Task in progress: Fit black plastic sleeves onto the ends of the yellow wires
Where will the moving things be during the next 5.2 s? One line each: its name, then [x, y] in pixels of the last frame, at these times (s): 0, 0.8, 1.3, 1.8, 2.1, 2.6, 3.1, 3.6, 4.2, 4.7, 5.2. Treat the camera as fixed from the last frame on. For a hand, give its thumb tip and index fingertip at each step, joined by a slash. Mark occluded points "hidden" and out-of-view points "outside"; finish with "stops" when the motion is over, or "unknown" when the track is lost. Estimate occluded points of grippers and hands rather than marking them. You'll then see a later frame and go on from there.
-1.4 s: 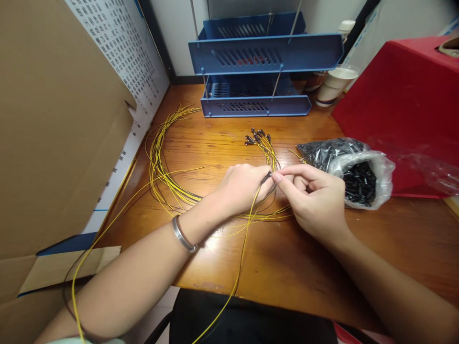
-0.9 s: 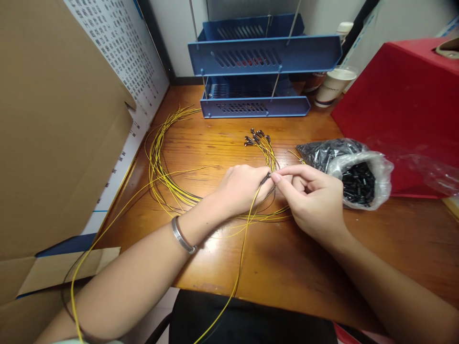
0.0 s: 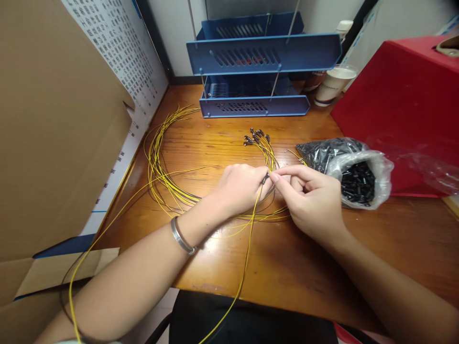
yellow and black wire with black end: [240, 289] [239, 289] [236, 287] [230, 288] [233, 288] [234, 288] [234, 291] [235, 290] [237, 295] [194, 306] [188, 299]
left hand: [273, 177]/[260, 184] [272, 178]/[255, 188] [273, 177]/[261, 192] [274, 180]/[257, 198] [274, 180]/[255, 199] [275, 179]/[258, 198] [276, 179]/[258, 197] [278, 174]/[258, 194] [265, 177]/[255, 180] [193, 172]/[193, 164] [191, 144]/[191, 146]
right hand: [275, 177]/[271, 180] [272, 178]/[269, 180] [274, 176]/[271, 180] [272, 176]/[271, 180] [271, 177]/[271, 181] [273, 177]/[271, 180] [270, 176]/[271, 180] [275, 175]/[279, 172] [255, 183]/[260, 201] [291, 158]/[291, 167] [306, 150]/[308, 159]

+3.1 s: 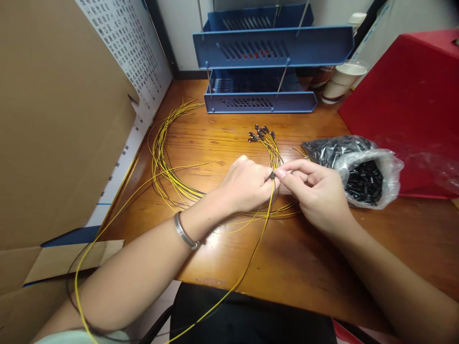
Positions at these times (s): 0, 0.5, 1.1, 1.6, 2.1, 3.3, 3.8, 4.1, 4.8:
yellow and black wire with black end: [237, 285] [239, 284] [240, 289] [197, 298] [191, 291] [199, 211] [201, 211] [199, 209] [209, 212]
left hand: [281, 175]/[262, 193] [283, 170]/[262, 191] [269, 174]/[259, 177] [196, 167]/[197, 159] [196, 139]/[195, 141] [185, 118]/[175, 120] [165, 119]/[170, 126] [174, 115]/[172, 111] [237, 123]/[229, 132]
right hand: [276, 172]/[276, 177] [281, 171]/[285, 168] [261, 179]/[265, 197] [298, 154]/[297, 164] [314, 146]/[315, 156] [338, 134]/[340, 138] [336, 134]/[338, 138] [325, 139]/[324, 143] [302, 153]/[302, 144]

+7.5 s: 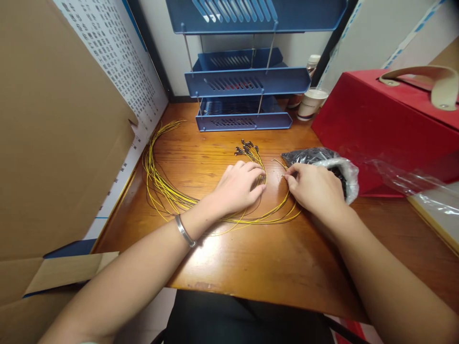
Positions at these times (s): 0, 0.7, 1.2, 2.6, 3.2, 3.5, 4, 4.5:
yellow and black wire: [288, 189] [287, 193] [280, 187] [262, 168] [259, 165] [263, 169] [262, 168] [261, 175]
left hand: [265, 186]/[265, 178] [267, 178]/[270, 167] [265, 177]/[267, 173] [270, 166]/[267, 184] [267, 155]/[259, 173] [274, 190]/[257, 192] [268, 205]/[251, 210] [268, 201]/[249, 207]
right hand: [289, 176]/[287, 178] [276, 169]/[275, 170] [271, 172]/[268, 172] [261, 170]/[260, 168] [249, 187]/[248, 190] [256, 181]/[252, 178] [261, 172]/[255, 170] [258, 180]/[256, 185]

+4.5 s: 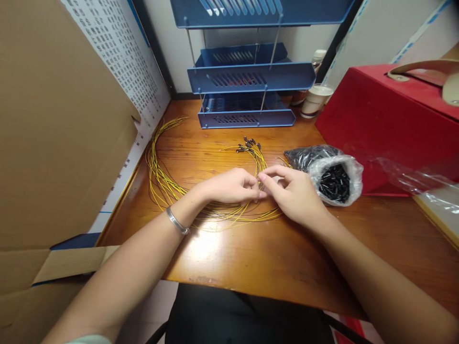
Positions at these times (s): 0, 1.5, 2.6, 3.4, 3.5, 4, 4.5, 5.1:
yellow and black wire: [263, 172] [263, 161] [267, 156] [271, 140] [266, 136] [273, 144] [279, 141] [283, 145]
right hand: [260, 177]/[258, 182] [260, 180]/[256, 167] [262, 180]/[255, 180] [260, 181]/[254, 174] [260, 181]/[255, 168] [262, 179]/[255, 178] [263, 179]/[256, 173] [262, 178]/[255, 178]

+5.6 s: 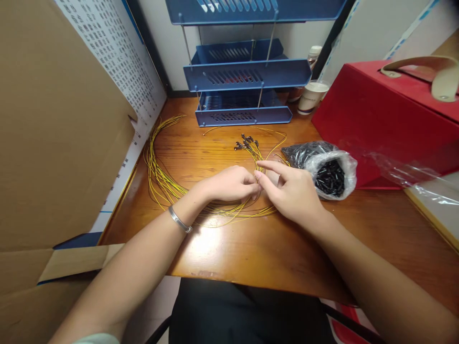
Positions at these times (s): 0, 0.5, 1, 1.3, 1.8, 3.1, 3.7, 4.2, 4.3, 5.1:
yellow and black wire: [285, 137] [289, 139] [292, 140] [294, 140] [303, 141] [320, 140] [329, 141] [324, 140] [325, 139] [333, 147]
left hand: [261, 188]/[251, 201] [264, 187]/[251, 201] [265, 189]/[247, 200] [264, 189]/[248, 200] [264, 190]/[248, 200] [262, 189]/[250, 200] [264, 189]/[250, 200] [260, 173]/[258, 170] [259, 171]/[258, 165] [262, 163]/[260, 163]
right hand: [259, 175]/[256, 165] [267, 175]/[254, 169] [270, 178]/[256, 167] [268, 179]/[254, 172] [270, 178]/[257, 164] [268, 178]/[255, 172] [264, 176]/[257, 175] [281, 154]/[284, 147] [282, 152]/[288, 145] [271, 159]/[271, 151]

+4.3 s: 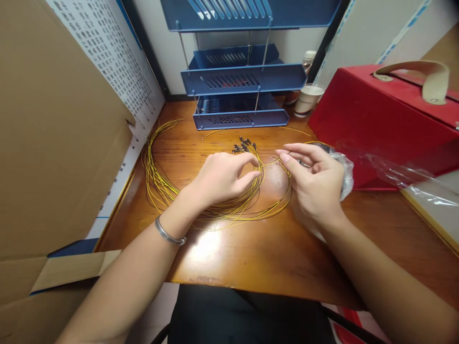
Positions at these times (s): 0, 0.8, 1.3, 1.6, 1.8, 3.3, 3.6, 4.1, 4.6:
yellow and black wire: [321, 142] [329, 150] stops
left hand: [257, 174]/[256, 168] [260, 166]/[258, 166] [268, 172]/[265, 164] [264, 170]/[269, 163] [266, 170]/[270, 167] [271, 174]/[277, 162] [270, 171]/[273, 166] [267, 171]/[265, 172] [267, 169]/[260, 175]
right hand: [279, 155]/[285, 148] [269, 163]/[268, 155] [272, 163]/[275, 167] [273, 166]/[275, 169] [271, 166]/[273, 170] [275, 166]/[277, 171] [272, 166]/[274, 172] [269, 168]/[272, 174] [267, 170]/[269, 175]

